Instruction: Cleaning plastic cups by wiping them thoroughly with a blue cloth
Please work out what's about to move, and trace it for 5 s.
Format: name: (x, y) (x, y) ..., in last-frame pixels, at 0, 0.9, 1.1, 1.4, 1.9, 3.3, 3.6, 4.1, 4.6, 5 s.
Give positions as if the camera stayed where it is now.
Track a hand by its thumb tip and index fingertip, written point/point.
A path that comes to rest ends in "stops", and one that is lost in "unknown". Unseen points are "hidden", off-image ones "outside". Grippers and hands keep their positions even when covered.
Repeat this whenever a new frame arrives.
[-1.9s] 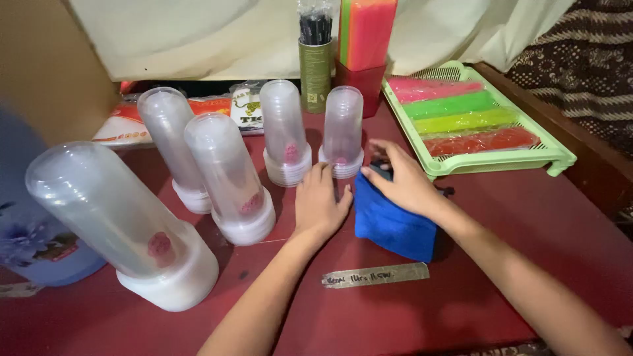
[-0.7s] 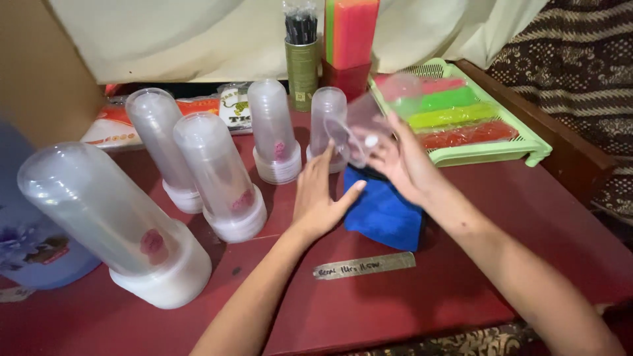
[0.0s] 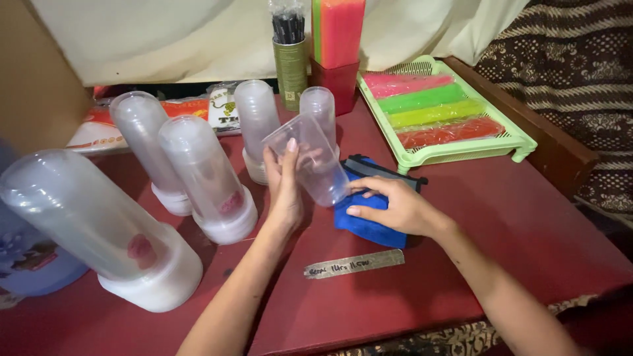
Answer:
blue cloth: (373, 210) (373, 210) (373, 210) (368, 200) (372, 168) (372, 155) (334, 173) (346, 176) stops
clear plastic cup with pink sticker: (309, 160) (318, 167) (312, 162) (304, 160) (313, 167) (313, 163) (311, 162) (327, 168) stops
left hand: (294, 141)/(273, 141) (289, 148)/(308, 141) (305, 145)/(291, 139) (293, 143)/(281, 138) (329, 151)/(292, 135) (289, 145)/(284, 139) (305, 145)/(288, 140) (328, 154)/(313, 138) (315, 150)/(311, 140) (329, 156)/(318, 144)
right hand: (351, 215)/(345, 187) (323, 167)/(320, 149) (331, 186)/(326, 168) (353, 237)/(348, 205) (389, 143)/(386, 132) (400, 129)/(401, 123) (353, 180)/(338, 138) (356, 162)/(366, 129) stops

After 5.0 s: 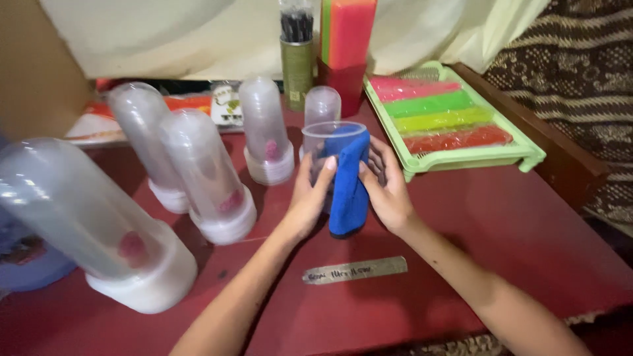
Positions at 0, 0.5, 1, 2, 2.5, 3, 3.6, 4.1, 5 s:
blue cloth: (349, 182) (351, 180) (349, 182) (349, 185) (351, 216) (345, 198) (351, 192) (359, 193) (359, 188)
clear plastic cup with pink sticker: (331, 166) (331, 164) (329, 163) (326, 169) (324, 192) (315, 175) (330, 172) (331, 177) (330, 162)
left hand: (333, 159)/(322, 146) (334, 157)/(326, 146) (336, 156)/(323, 146) (336, 161)/(322, 154) (331, 189)/(323, 174) (320, 175)/(317, 157) (331, 166)/(330, 155) (338, 173)/(317, 141) (339, 166)/(326, 152)
right hand: (361, 164)/(370, 135) (363, 163)/(370, 135) (360, 163)/(368, 135) (357, 164)/(363, 137) (355, 192)/(358, 165) (344, 192)/(354, 152) (346, 189)/(356, 154) (350, 195)/(366, 150) (351, 192)/(375, 142)

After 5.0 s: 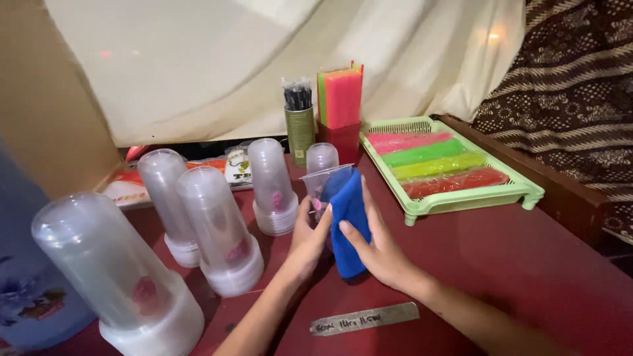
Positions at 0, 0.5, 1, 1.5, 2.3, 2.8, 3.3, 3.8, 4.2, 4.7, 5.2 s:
left hand: (334, 206)/(322, 195) (331, 205)/(317, 194) (330, 204)/(316, 194) (332, 204)/(321, 194) (340, 206)/(318, 192) (330, 204)/(320, 190) (309, 196)/(320, 188) (325, 195)/(306, 183) (308, 193)/(308, 183) (322, 197)/(302, 189) (316, 192)/(304, 187)
right hand: (342, 225)/(360, 179) (341, 223)/(357, 180) (340, 224)/(355, 181) (341, 222)/(355, 180) (341, 228)/(356, 180) (346, 223)/(365, 176) (343, 225)/(353, 181) (336, 240)/(339, 192) (341, 229)/(342, 187) (332, 245)/(329, 202) (336, 242)/(334, 198)

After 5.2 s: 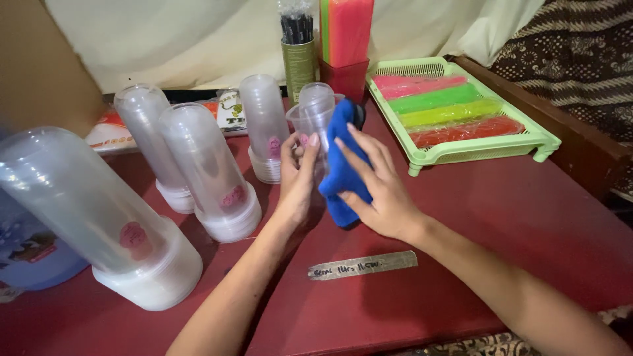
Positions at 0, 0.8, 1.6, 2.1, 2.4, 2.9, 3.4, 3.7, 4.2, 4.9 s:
blue cloth: (343, 166) (365, 244) (365, 244) (365, 244) (365, 244) (365, 244) (365, 244) (365, 244) (365, 244) (360, 249)
clear plastic cup with pink sticker: (315, 142) (302, 144) (317, 65) (253, 85) (258, 108) (261, 120) (265, 117) stops
clear plastic cup with pink sticker: (316, 103) (316, 103) (316, 103) (316, 103) (316, 103) (316, 103) (316, 127) (323, 119) (385, 30) (321, 143)
left hand: (317, 137)/(303, 132) (293, 144)/(274, 125) (340, 182)/(320, 156) (339, 183)/(320, 161) (337, 183)/(319, 166) (338, 183)/(319, 157) (335, 184)/(314, 162) (334, 184)/(317, 159) (344, 171)/(318, 147) (290, 131)/(319, 137)
right hand: (338, 191)/(337, 142) (333, 184)/(337, 160) (336, 52)/(365, 13) (216, 68)/(241, 27) (228, 96)/(252, 59) (239, 111)/(257, 78) (308, 112)/(316, 82) (308, 104)/(322, 77) (420, 4)/(419, 6) (358, 293)/(350, 238)

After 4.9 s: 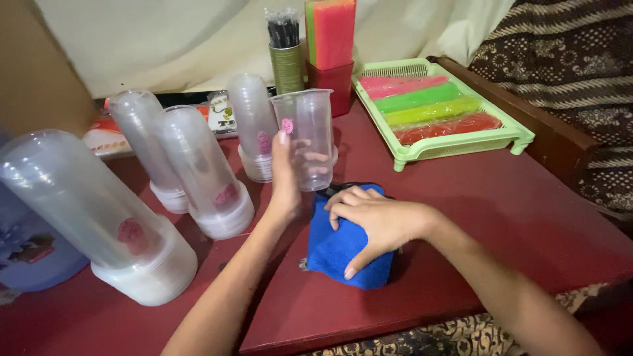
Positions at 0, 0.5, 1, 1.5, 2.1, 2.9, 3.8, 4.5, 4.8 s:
blue cloth: (348, 240) (362, 204) (382, 152) (360, 158) (361, 170) (361, 165) (365, 165) (374, 167) (361, 174)
clear plastic cup with pink sticker: (307, 138) (302, 134) (332, 149) (331, 149) (339, 153) (339, 146) (344, 150) (345, 161) (336, 161)
left hand: (277, 128)/(306, 134) (279, 131)/(280, 121) (327, 149)/(307, 123) (329, 147)/(317, 128) (348, 163)/(314, 127) (313, 144)/(314, 117) (338, 153)/(305, 118) (336, 162)/(317, 123) (355, 168)/(300, 122)
right hand: (346, 280)/(338, 230) (355, 198)/(343, 182) (406, 108)/(377, 113) (394, 125)/(366, 111) (371, 144)/(367, 121) (376, 140)/(372, 114) (379, 142)/(377, 114) (389, 149)/(373, 127) (375, 154)/(364, 126)

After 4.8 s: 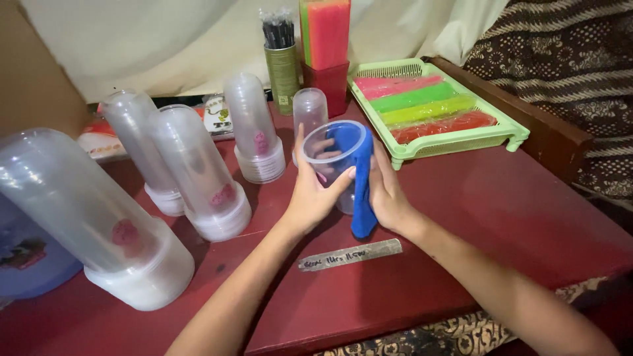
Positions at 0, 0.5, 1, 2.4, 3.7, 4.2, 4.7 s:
blue cloth: (361, 178) (361, 170) (371, 169) (319, 193) (344, 174) (334, 180) (337, 179)
clear plastic cup with pink sticker: (336, 164) (340, 153) (347, 157) (298, 151) (321, 162) (313, 157) (315, 158)
left hand: (355, 172)/(299, 126) (348, 169)/(299, 124) (358, 174)/(319, 129) (296, 149)/(308, 143) (304, 148)/(322, 146) (322, 140)/(317, 144) (316, 135)/(312, 138)
right hand: (375, 158)/(363, 129) (373, 156)/(374, 121) (383, 148)/(376, 120) (314, 222)/(296, 187) (350, 161)/(345, 130) (341, 173)/(330, 141) (337, 174)/(334, 135)

